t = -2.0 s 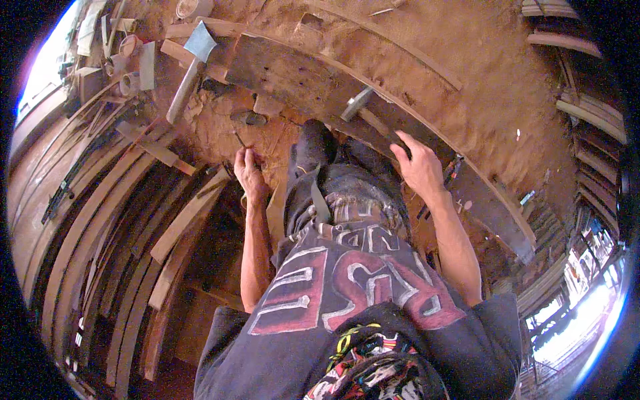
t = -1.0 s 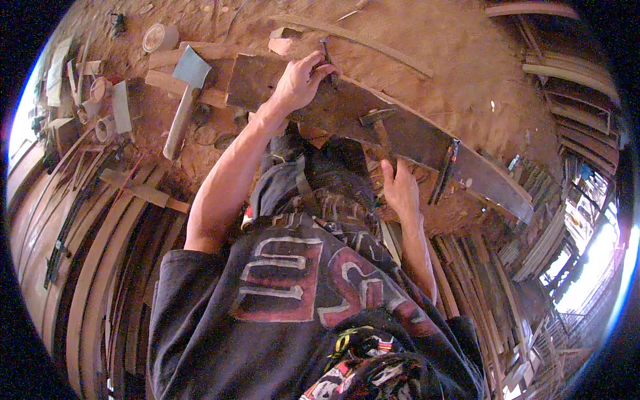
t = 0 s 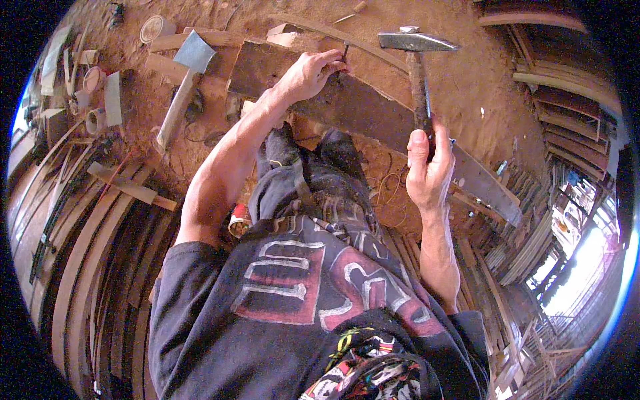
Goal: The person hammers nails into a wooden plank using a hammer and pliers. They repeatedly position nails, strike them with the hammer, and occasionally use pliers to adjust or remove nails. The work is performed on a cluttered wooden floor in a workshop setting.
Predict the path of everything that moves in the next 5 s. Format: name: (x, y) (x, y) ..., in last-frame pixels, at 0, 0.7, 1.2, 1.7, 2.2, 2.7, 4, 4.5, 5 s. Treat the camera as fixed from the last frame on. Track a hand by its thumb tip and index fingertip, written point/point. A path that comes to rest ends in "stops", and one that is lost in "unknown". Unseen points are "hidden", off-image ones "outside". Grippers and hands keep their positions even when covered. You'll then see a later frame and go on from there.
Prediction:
wooden-handled hammer: (418, 88) (412, 91) (412, 95) (412, 110) (397, 122) (402, 124) (404, 133) stops
black and orange pincer pliers: (450, 168) (450, 168) (450, 168) (450, 168) (450, 168) (450, 168) (438, 170) (425, 177) (418, 167)
long steel nail punch: (343, 61) (350, 67) (352, 67) (355, 62) (350, 42) (325, 32) (340, 64) (267, 19) (272, 66)
left hand: (332, 69)/(342, 57) (333, 74)/(351, 64) (337, 68)/(354, 67) (358, 66)/(360, 59) (360, 39)/(350, 39) (332, 29)/(321, 32) (332, 67)/(337, 55) (277, 20)/(266, 15) (279, 69)/(272, 54)
right hand: (417, 132)/(423, 114) (408, 129)/(416, 120) (413, 133)/(422, 121) (399, 140)/(407, 131) (388, 147)/(402, 139) (403, 144)/(413, 132) (430, 168)/(422, 163) (417, 167)/(411, 163) (412, 171)/(414, 162)

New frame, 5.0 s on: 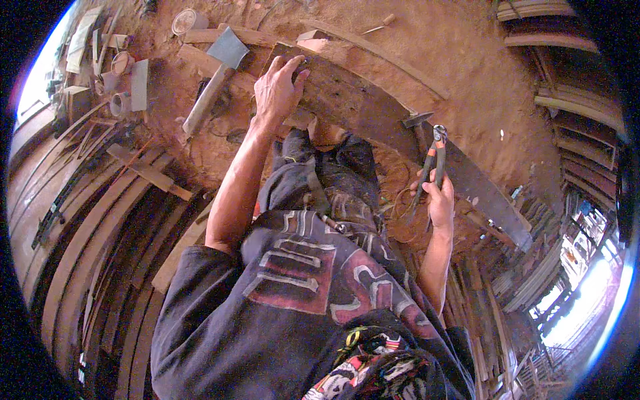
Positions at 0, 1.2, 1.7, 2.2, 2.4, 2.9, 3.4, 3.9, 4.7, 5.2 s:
wooden-handled hammer: (422, 143) (422, 143) (412, 149) (403, 141) (403, 138) (389, 143) (374, 123) (355, 94) (426, 125) (362, 105)
black and orange pincer pliers: (433, 168) (455, 171) (445, 179) stops
long steel nail punch: (299, 69) (266, 42) (241, 37) (234, 33) (241, 32) (274, 40) (279, 49) (300, 54) (320, 68) (321, 73)
left hand: (305, 72)/(300, 58) (282, 47)/(268, 44) (249, 36)/(246, 34) (235, 27)/(236, 29) (241, 28)/(244, 29) (274, 35)/(275, 33) (281, 45)/(284, 43) (302, 57)/(307, 53) (315, 73)/(324, 71) (310, 75)/(322, 72)
right hand: (427, 183)/(430, 175) (455, 178)/(463, 173) (413, 171)/(427, 162) (409, 165)/(419, 154) (406, 167)/(418, 156) (395, 173)/(405, 166) (385, 159)/(393, 150) (377, 141)/(380, 126) (380, 144)/(383, 132) (378, 134)/(384, 135)

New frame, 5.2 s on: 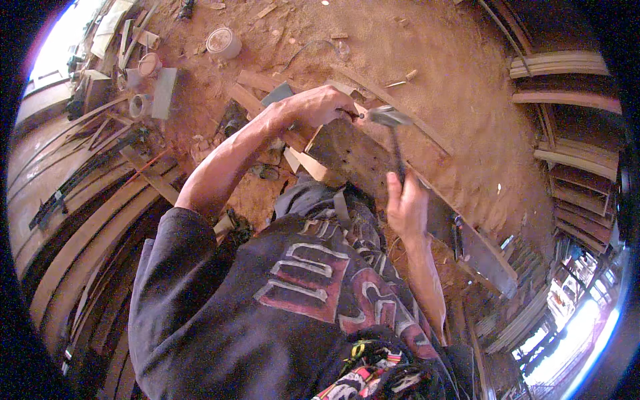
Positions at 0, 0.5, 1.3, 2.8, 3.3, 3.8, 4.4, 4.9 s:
wooden-handled hammer: (395, 150) (423, 179) (430, 197) (406, 170) (406, 158) (396, 139) (401, 110) (371, 111)
long steel nail punch: (353, 115) (375, 127) (411, 143) (308, 95) (319, 93) (327, 97) (333, 101) (334, 101)
left hand: (344, 115)/(353, 114) (383, 120)/(370, 123) (408, 136)/(393, 143) (315, 99)/(314, 99) (326, 98)/(322, 99) (331, 103)/(328, 102) (334, 107)/(334, 102) (336, 106)/(336, 103)
right hand: (394, 174)/(398, 175) (404, 190)/(409, 191) (406, 191)/(415, 194) (395, 184)/(400, 183) (394, 174)/(396, 174) (390, 167)/(395, 161) (379, 148)/(384, 128) (377, 139)/(385, 131)

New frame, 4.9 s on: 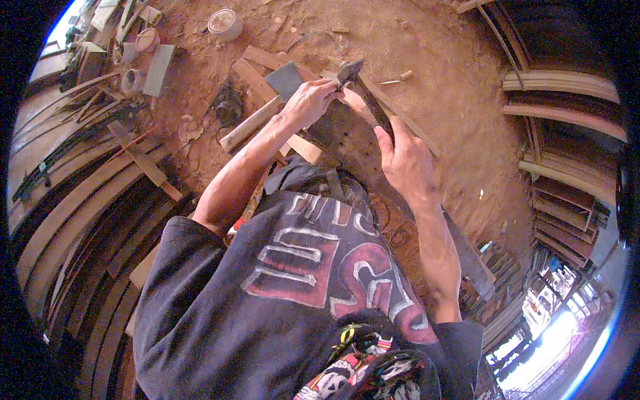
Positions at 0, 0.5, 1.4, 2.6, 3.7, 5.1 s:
wooden-handled hammer: (372, 103) (397, 161) (403, 158) (421, 151) (411, 156) (403, 188)
long steel nail punch: (338, 90) (325, 74) (357, 91) (378, 103) (375, 111) (359, 111)
left hand: (339, 94)/(340, 92) (331, 76)/(324, 79) (353, 98)/(354, 95) (368, 107)/(371, 99) (365, 115)/(364, 105) (356, 116)/(352, 108)
right hand: (381, 127)/(387, 122) (390, 178)/(397, 175) (390, 183)/(391, 178) (407, 162)/(397, 170) (396, 167)/(389, 177) (397, 207)/(406, 204)

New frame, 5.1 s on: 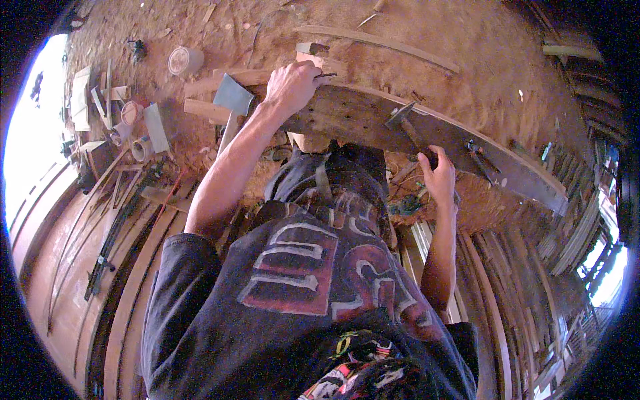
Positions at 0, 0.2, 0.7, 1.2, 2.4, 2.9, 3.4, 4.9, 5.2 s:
black and orange pincer pliers: (483, 161) (483, 161) (483, 161) (478, 158) (446, 110) (328, 110) (289, 106) (294, 75) (295, 81)
long steel nail punch: (324, 76) (325, 77) (334, 86) hidden (261, 83) (248, 112) (289, 117) (280, 102) (279, 104)
left hand: (323, 83)/(317, 77) (323, 80)/(319, 71) (344, 92)/(333, 82) (349, 121)/(354, 109) (278, 81)/(269, 84) (258, 95)/(267, 104) (302, 108)/(316, 113) (295, 91)/(303, 99) (295, 90)/(299, 104)
right hand: (420, 155)/(431, 147) (422, 154)/(433, 145) (422, 149)/(431, 141) (481, 157)/(492, 150) (452, 138)/(455, 134) (355, 134)/(345, 114) (318, 124)/(304, 107) (313, 72)/(301, 74) (313, 80)/(302, 79)

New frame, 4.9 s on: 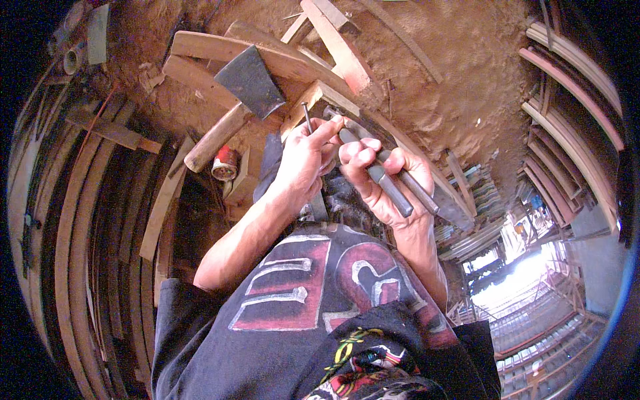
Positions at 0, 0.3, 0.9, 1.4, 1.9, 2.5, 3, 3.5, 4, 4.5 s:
black and orange pincer pliers: (372, 156) (369, 163) (373, 165) (375, 163) (375, 162) (371, 153) (381, 178) (373, 170) (373, 152) (342, 136)
long steel nail punch: (308, 118) (307, 121) (317, 131) (322, 135) (323, 139) (330, 138) (325, 132) (341, 107) (257, 98) (287, 85)
left hand: (334, 119)/(336, 129) (335, 118)/(330, 134) (343, 128)/(343, 135) (346, 129)/(345, 133) (349, 132)/(348, 139) (357, 140)/(346, 133) (355, 136)/(353, 135) (359, 118)/(353, 103) (265, 100)/(268, 90) (297, 89)/(297, 81)
right hand: (390, 164)/(372, 143) (384, 169)/(371, 153) (391, 162)/(371, 149) (395, 166)/(383, 159) (401, 167)/(386, 157) (394, 164)/(381, 156) (392, 205)/(391, 195) (372, 199)/(362, 174) (373, 185)/(371, 175) (349, 163)/(353, 148)

